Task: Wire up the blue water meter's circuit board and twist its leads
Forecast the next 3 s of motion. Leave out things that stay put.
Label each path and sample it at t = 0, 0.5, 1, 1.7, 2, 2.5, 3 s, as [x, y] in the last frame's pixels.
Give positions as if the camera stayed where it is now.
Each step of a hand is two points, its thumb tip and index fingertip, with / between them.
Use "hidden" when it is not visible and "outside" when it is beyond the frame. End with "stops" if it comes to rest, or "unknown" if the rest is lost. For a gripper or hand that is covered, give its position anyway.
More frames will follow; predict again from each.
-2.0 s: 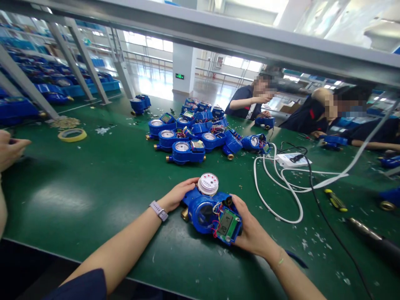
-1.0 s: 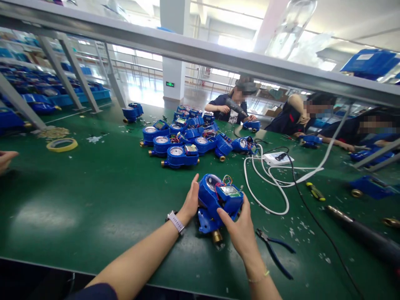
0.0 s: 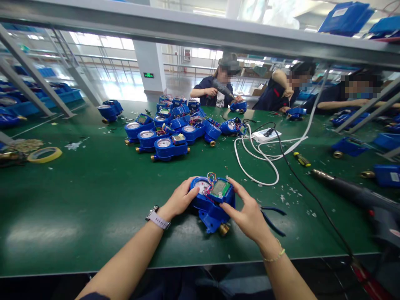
blue water meter with circuit board: [211, 198] [209, 199] [209, 201] [212, 208] [212, 215] [217, 218] [250, 243]
left hand: [199, 187]/[202, 180] [195, 188]/[199, 179] [194, 187]/[199, 180] [195, 207]/[197, 192] [193, 199]/[200, 188] [199, 226]/[204, 202] [238, 239]/[237, 215]
right hand: [224, 203]/[229, 178] [225, 204]/[226, 182] [229, 213]/[227, 192] [223, 225]/[235, 187] [217, 236]/[241, 205] [241, 237]/[254, 221] [261, 266]/[245, 242]

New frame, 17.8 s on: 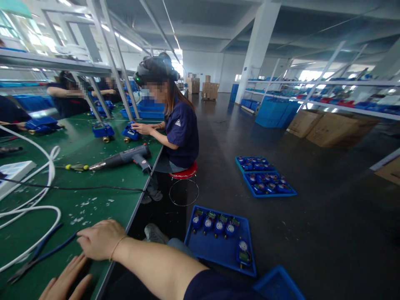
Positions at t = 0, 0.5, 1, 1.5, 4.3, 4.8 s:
right hand: [76, 242]/[75, 237] [81, 239]/[82, 234] [75, 285]/[85, 251] outside/[49, 290] unknown

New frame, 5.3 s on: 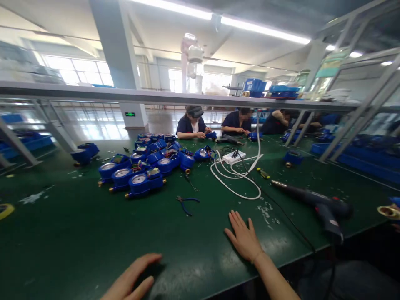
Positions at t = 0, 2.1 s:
left hand: [150, 273]/[159, 251] [175, 213]/[178, 212]

